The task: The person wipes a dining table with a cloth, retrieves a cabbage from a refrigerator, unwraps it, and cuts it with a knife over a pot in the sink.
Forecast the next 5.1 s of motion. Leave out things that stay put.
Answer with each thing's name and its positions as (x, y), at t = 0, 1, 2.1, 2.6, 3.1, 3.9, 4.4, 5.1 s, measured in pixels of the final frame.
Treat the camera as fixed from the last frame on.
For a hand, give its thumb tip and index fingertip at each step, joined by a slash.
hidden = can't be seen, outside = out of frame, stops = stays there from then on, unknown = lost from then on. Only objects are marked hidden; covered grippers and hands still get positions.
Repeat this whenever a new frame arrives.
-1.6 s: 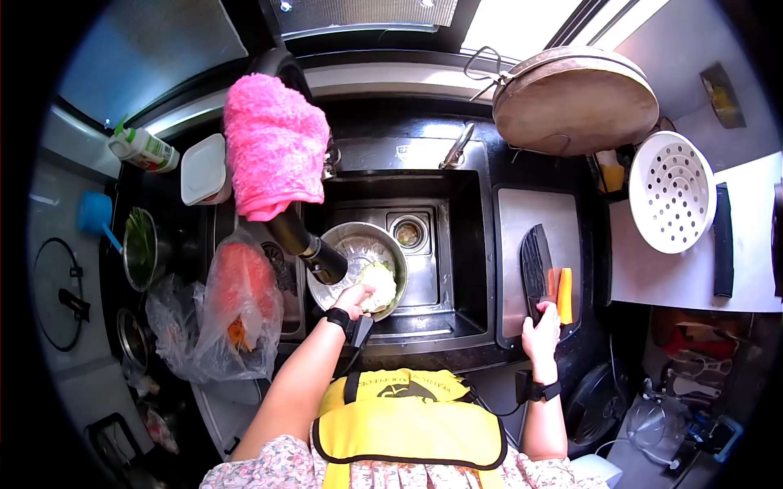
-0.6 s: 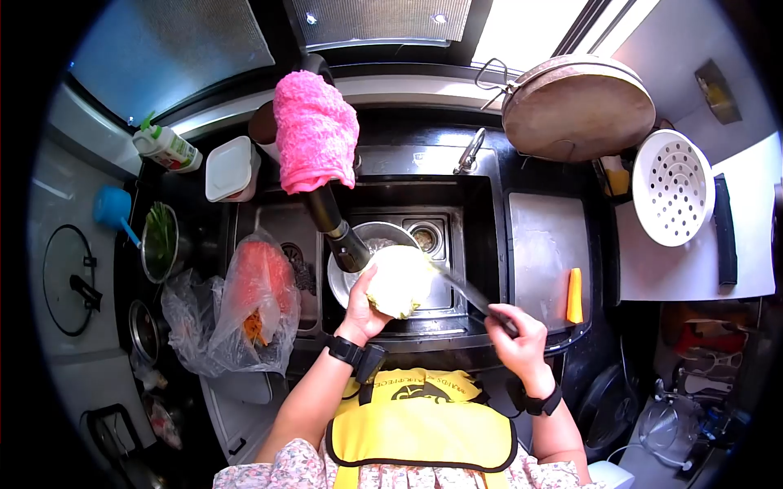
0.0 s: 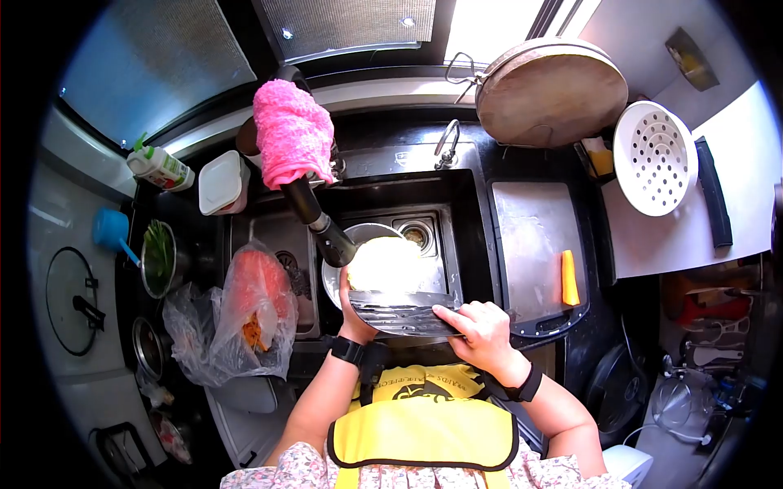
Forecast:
pale green cabbage: (387, 268) (418, 283) (414, 271) (398, 286) (403, 274) (387, 306) (310, 328) (375, 262)
black cleaver knife: (407, 313) (402, 301) (411, 300) (420, 284) (395, 306) (429, 264) (340, 277) (440, 267)
left hand: (343, 265)/(381, 253) (376, 270)/(416, 267) (381, 263)/(416, 259) (369, 259)/(406, 257) (368, 269)/(400, 263) (355, 280)/(389, 275) (271, 314)/(307, 300) (345, 263)/(371, 246)
right hand: (455, 332)/(439, 308) (450, 320)/(433, 294) (457, 317)/(444, 291) (458, 306)/(450, 289) (440, 325)/(426, 294) (451, 296)/(450, 272) (368, 301)/(365, 276) (453, 305)/(453, 304)

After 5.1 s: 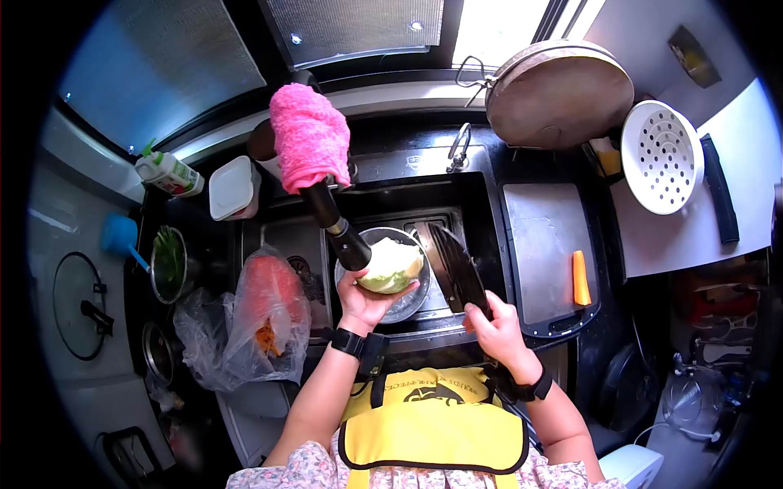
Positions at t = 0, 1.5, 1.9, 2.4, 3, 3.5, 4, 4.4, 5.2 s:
pale green cabbage: (390, 265) (387, 274) (385, 268) (394, 275) (398, 270) (397, 269) (395, 278) (403, 284) (394, 277)
black cleaver knife: (455, 269) (422, 282) (426, 269) (429, 278) (433, 282) (438, 285) (434, 321) (430, 326) (452, 273)
left hand: (360, 267)/(386, 249) (374, 265)/(378, 255) (358, 260)/(368, 249) (377, 265)/(385, 256) (378, 256)/(393, 247) (373, 253)/(395, 244) (359, 254)/(394, 251) (368, 254)/(411, 256) (362, 260)/(390, 252)
right hand: (469, 307)/(468, 306) (438, 312)/(446, 311) (445, 304)/(450, 304) (445, 313)/(449, 312) (450, 318)/(455, 319) (453, 323)/(458, 323) (488, 330)/(467, 310) (487, 332)/(460, 312) (461, 311)/(462, 314)

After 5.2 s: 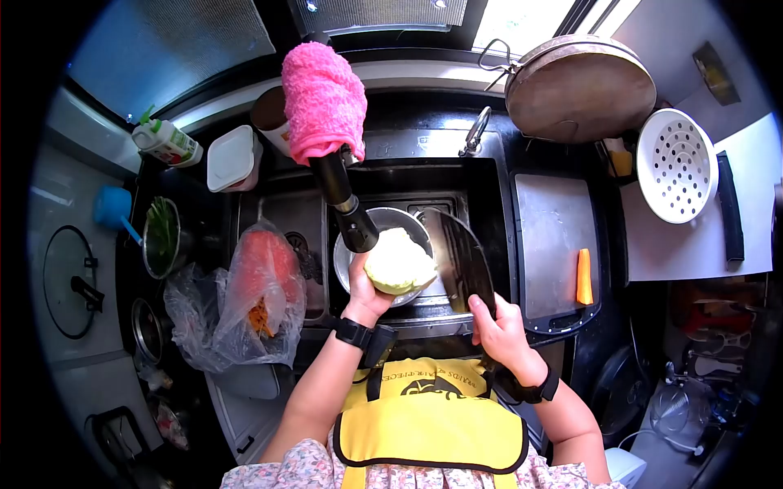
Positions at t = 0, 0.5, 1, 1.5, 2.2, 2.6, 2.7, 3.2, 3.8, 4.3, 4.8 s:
pale green cabbage: (399, 262) (395, 258) (402, 258) (385, 251) (403, 277) (410, 271) (407, 269) (404, 262) (414, 273) (409, 271) (420, 274)
black cleaver knife: (462, 262) (434, 273) (432, 265) (429, 268) (462, 285) (471, 281) (471, 288) (469, 279) (464, 275) (461, 288) (469, 285)
left hand: (367, 242)/(396, 234) (371, 242)/(389, 231) (374, 239)/(393, 231) (359, 236)/(383, 225) (381, 248)/(412, 244) (387, 244)/(418, 242) (383, 241)/(415, 238) (376, 247)/(406, 237) (392, 254)/(415, 247) (392, 253)/(413, 246) (402, 254)/(417, 249)
right hand: (469, 303)/(469, 305) (449, 309)/(452, 310) (444, 303)/(449, 307) (452, 305)/(455, 305) (482, 312)/(478, 327) (488, 302)/(489, 325) (488, 307)/(491, 331) (487, 301)/(490, 323) (480, 295)/(484, 316) (473, 302)/(481, 323) (483, 293)/(489, 313)

